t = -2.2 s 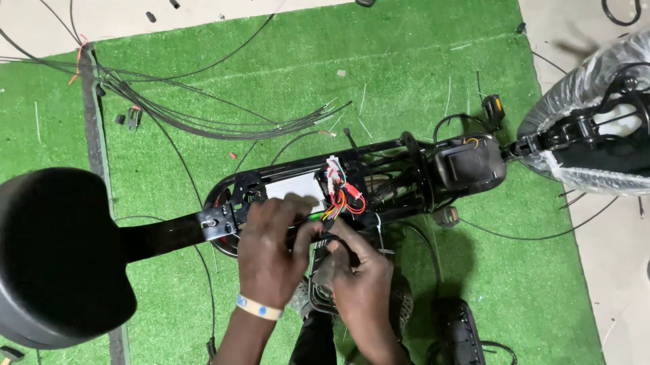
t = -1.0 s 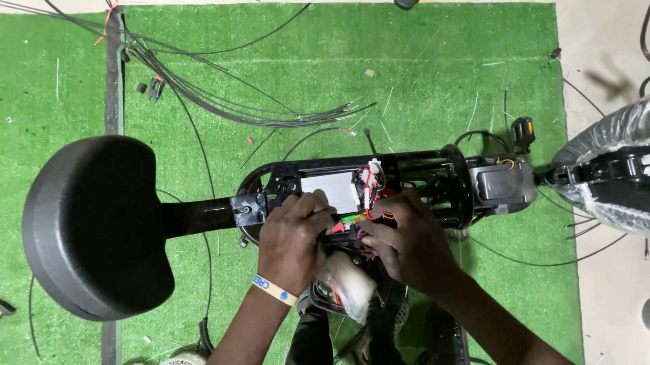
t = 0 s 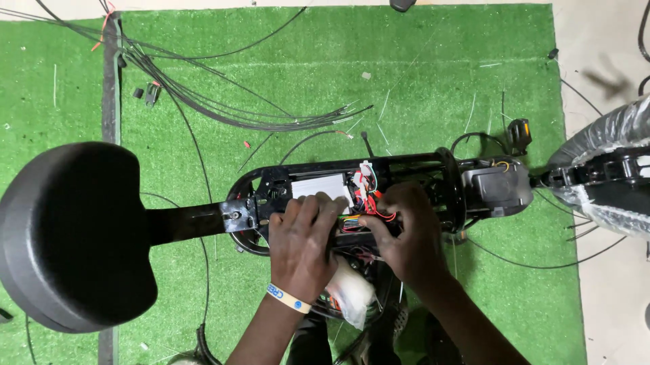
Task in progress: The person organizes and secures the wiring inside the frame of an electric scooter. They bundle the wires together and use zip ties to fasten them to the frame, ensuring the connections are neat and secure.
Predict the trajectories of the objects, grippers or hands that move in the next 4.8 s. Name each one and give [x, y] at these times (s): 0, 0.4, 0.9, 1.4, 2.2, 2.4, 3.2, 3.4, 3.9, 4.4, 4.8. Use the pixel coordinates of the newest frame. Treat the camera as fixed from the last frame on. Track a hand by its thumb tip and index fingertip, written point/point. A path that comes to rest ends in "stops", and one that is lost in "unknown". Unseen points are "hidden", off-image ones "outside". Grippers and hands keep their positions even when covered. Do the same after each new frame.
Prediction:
bundle of multicolored wires with connectors: [366, 202] [360, 205] [363, 202] [357, 203] [360, 193] [360, 183] [351, 200] [350, 201] [360, 203] [364, 203] [353, 207]
left hand: [322, 248]/[342, 200] [334, 242]/[348, 220] [345, 229]/[352, 225] [324, 209]/[335, 198] [349, 195]/[355, 180] [361, 185]/[364, 143] [338, 167]/[345, 164] [338, 169]/[341, 171] [346, 176]/[347, 171] [348, 178]/[349, 181] [354, 196]/[359, 184]
right hand: [361, 218]/[384, 211] [369, 219]/[364, 213] [365, 225]/[375, 232] [363, 212]/[362, 211] [360, 199]/[362, 191] [363, 200]/[357, 206] [353, 170]/[352, 161] [359, 173]/[361, 174] [361, 174]/[360, 173] [371, 177]/[373, 173] [362, 200]/[352, 181]

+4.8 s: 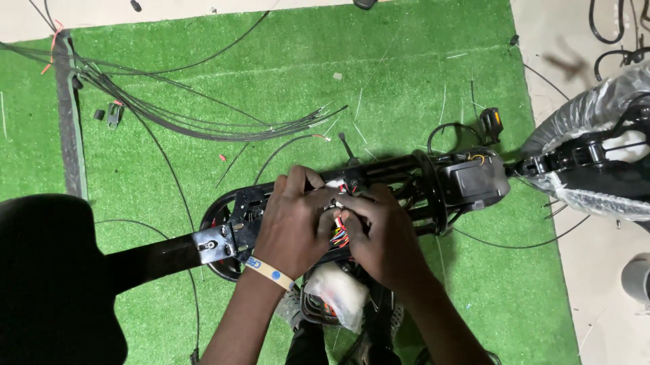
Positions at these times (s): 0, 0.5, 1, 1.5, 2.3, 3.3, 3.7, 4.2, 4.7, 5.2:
bundle of multicolored wires with connectors: [338, 221] [344, 202] [351, 215] stops
left hand: [336, 213]/[340, 200] [340, 211]/[347, 195] [325, 216]/[343, 203] [355, 213]/[347, 213] [393, 155]/[380, 173] [412, 148]/[401, 178] [399, 154]/[402, 159] [398, 161]/[391, 160] [384, 187]/[376, 161] [410, 194]/[409, 173]
right hand: [346, 216]/[333, 197] [353, 235]/[344, 215] [326, 282]/[342, 223] [319, 310]/[354, 243] [437, 190]/[434, 192] [408, 167]/[403, 173] [401, 177]/[402, 179] [399, 188]/[398, 191] [422, 159]/[403, 165] [386, 204]/[385, 195]

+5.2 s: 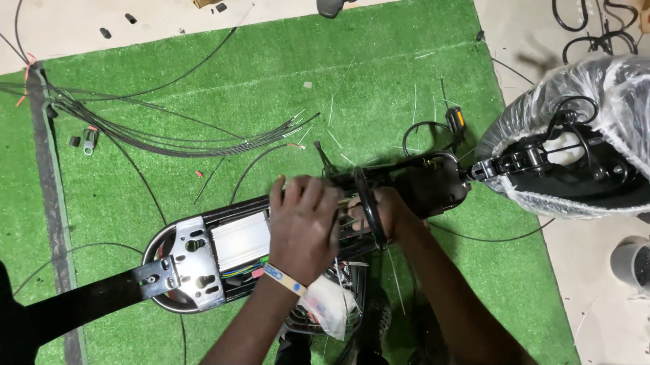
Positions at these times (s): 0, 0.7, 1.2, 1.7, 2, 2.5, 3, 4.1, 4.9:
left hand: [341, 217]/[338, 196] [349, 271]/[347, 242] [348, 263]/[348, 222] [348, 262]/[355, 231] [348, 261]/[351, 233] [345, 264]/[353, 234] [366, 283]/[367, 261] [361, 261]/[347, 246] [338, 280]/[341, 261]
right hand: [349, 216]/[349, 206] [359, 216]/[370, 216] [369, 203]/[369, 219] [391, 282]/[362, 220] [360, 262]/[362, 246] [361, 260]/[358, 240] [366, 254]/[363, 227] [365, 259]/[354, 241] [412, 320]/[416, 329]

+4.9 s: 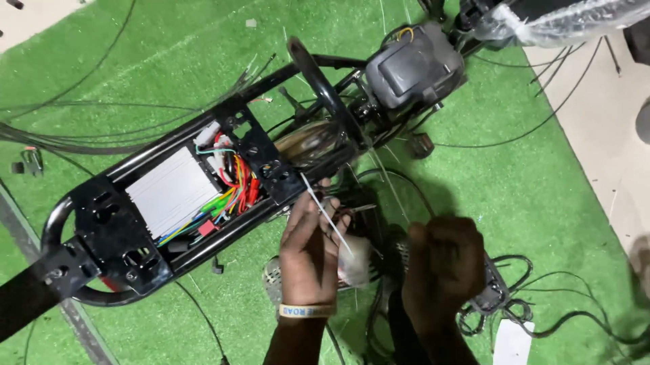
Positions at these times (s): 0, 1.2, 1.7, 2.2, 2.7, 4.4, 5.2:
white zip tie: hidden hidden hidden hidden hidden [306, 149] [351, 175]
left hand: [316, 210]/[317, 188] [333, 262]/[333, 254] [314, 229]/[311, 225] [326, 262]/[335, 280] [315, 227]/[321, 226] [355, 156]/[329, 135] [331, 156]/[333, 154]
right hand: [421, 225]/[430, 236] [350, 225]/[354, 216] [298, 228]/[297, 230] [347, 274]/[351, 293] [427, 200]/[440, 215] [375, 181]/[373, 182] [362, 184]/[360, 177]

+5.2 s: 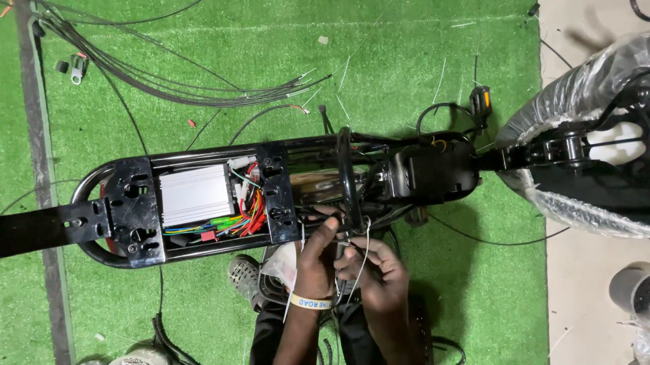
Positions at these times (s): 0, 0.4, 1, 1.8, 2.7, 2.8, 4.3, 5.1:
left hand: [334, 222]/[337, 220] [337, 220]/[330, 212] [331, 222]/[333, 203] [335, 219]/[339, 211] [336, 231]/[333, 220] [337, 229]/[335, 221] [338, 226]/[335, 220] [339, 220]/[342, 213]
right hand: [348, 253]/[350, 243] [350, 253]/[348, 240] [367, 251]/[365, 249] [353, 256]/[359, 249] [348, 252]/[352, 247] [347, 251]/[352, 248] [345, 244]/[350, 238] [347, 242]/[342, 248]

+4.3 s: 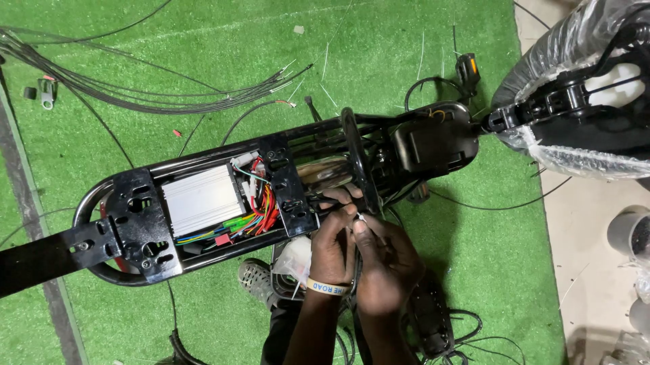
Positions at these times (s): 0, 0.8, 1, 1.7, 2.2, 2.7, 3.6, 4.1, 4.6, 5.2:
white zip tie: [360, 216] [356, 218] [363, 214] [361, 216] [360, 216] [363, 219] [353, 204] [354, 209] [359, 219] [362, 236]
left hand: [352, 210]/[347, 204] [350, 203]/[352, 196] [341, 199]/[355, 189] [352, 217]/[345, 191] [357, 223]/[340, 197] [355, 221]/[342, 197] [343, 212]/[338, 194] [353, 220]/[343, 201] [330, 261]/[319, 252] [309, 254]/[313, 243]
right hand: [362, 226]/[365, 219] [363, 224]/[358, 231] [372, 235]/[370, 237] [377, 243]/[375, 230] [386, 243]/[374, 234] [393, 244]/[387, 240] [378, 230]/[375, 236] [369, 220]/[377, 227] [360, 240]/[367, 253] [330, 255]/[322, 241]

